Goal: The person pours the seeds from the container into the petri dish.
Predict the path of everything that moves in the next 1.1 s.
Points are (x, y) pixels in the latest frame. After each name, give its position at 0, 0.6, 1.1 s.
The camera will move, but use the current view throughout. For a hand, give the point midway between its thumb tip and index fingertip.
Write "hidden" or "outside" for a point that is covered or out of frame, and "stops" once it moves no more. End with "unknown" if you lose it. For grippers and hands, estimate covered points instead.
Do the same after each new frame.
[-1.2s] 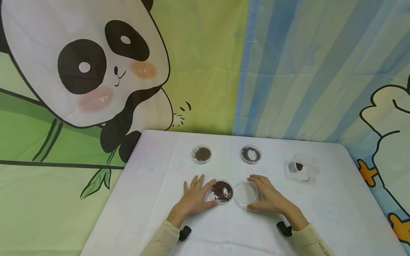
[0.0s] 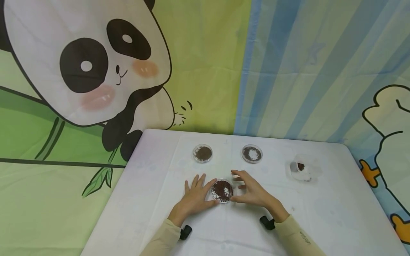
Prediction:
clear petri dish lid: (238, 188) (226, 190) (222, 190)
right hand: (230, 185) (222, 188) (219, 190)

